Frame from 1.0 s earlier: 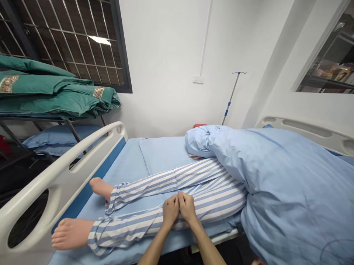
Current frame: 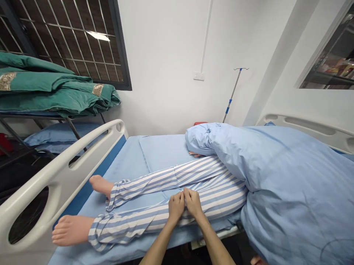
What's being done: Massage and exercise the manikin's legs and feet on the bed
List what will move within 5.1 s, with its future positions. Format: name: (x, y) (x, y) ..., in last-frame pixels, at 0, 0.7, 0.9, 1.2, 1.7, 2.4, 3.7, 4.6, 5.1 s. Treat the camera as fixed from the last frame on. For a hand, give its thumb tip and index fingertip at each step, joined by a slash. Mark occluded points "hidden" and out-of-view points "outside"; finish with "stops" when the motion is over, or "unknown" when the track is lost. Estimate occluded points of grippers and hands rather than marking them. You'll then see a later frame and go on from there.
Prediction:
left hand: (182, 192)/(185, 201) (187, 192)/(189, 200) (186, 192)/(189, 200) (187, 192)/(184, 204) (190, 190)/(192, 201) (195, 186)/(194, 196) (198, 188)/(200, 199) (203, 187)/(204, 198) (203, 183)/(204, 193)
right hand: (184, 187)/(186, 199) (190, 188)/(190, 199) (188, 188)/(190, 199) (190, 188)/(192, 200) (192, 185)/(194, 197) (196, 184)/(195, 195) (200, 180)/(202, 191) (205, 180)/(207, 190) (207, 182)/(207, 192)

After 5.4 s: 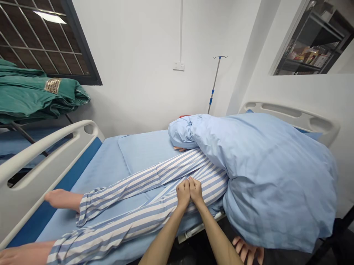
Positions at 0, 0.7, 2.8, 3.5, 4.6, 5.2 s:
right hand: (189, 176)/(190, 187) (194, 175)/(192, 184) (201, 168)/(202, 177) (205, 167)/(206, 177) (213, 166)/(213, 175) (213, 166)/(213, 174)

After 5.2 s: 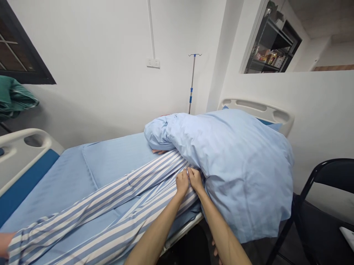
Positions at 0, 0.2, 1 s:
left hand: (184, 169)/(189, 178) (186, 167)/(191, 176) (184, 177)/(188, 187)

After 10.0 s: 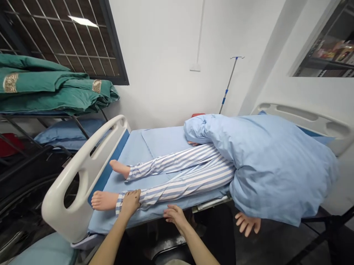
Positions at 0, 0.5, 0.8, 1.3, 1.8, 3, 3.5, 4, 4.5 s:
manikin leg in striped pajamas: (169, 191) (171, 187) (176, 166) (184, 153) (171, 186) (174, 181) (178, 167) (197, 139) (174, 182)
left hand: (137, 201)/(141, 193) (135, 194)/(140, 188) (135, 164)/(139, 160) (144, 150)/(147, 144) (133, 199)/(141, 190) (135, 190)/(141, 182) (136, 169)/(140, 163) (168, 122)/(173, 117) (136, 193)/(143, 182)
right hand: (168, 210)/(168, 207) (170, 195)/(169, 196) (186, 172)/(177, 166) (202, 163)/(193, 162) (179, 189)/(178, 188) (180, 184)/(178, 184) (184, 172)/(180, 171) (215, 156)/(203, 151) (181, 185)/(179, 185)

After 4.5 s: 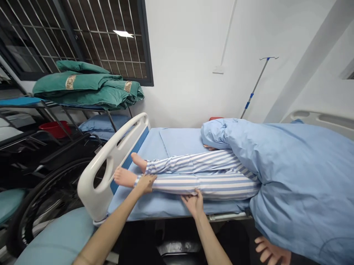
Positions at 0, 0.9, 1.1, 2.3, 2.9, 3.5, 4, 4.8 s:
manikin leg in striped pajamas: (185, 163) (181, 153) (185, 151) (188, 148) (200, 139) (189, 150) (198, 141) (188, 145)
left hand: (150, 187)/(157, 178) (153, 167)/(155, 163) (152, 166)/(155, 162) (151, 164)/(154, 160) (175, 165)/(176, 159) (151, 160)/(154, 157) (167, 164)/(167, 159) (154, 161)/(155, 156)
right hand: (195, 188)/(193, 188) (194, 163)/(196, 163) (202, 159)/(202, 161) (207, 158)/(207, 158) (215, 156)/(213, 153) (209, 158)/(207, 157) (215, 155)/(212, 153) (215, 156)/(210, 154)

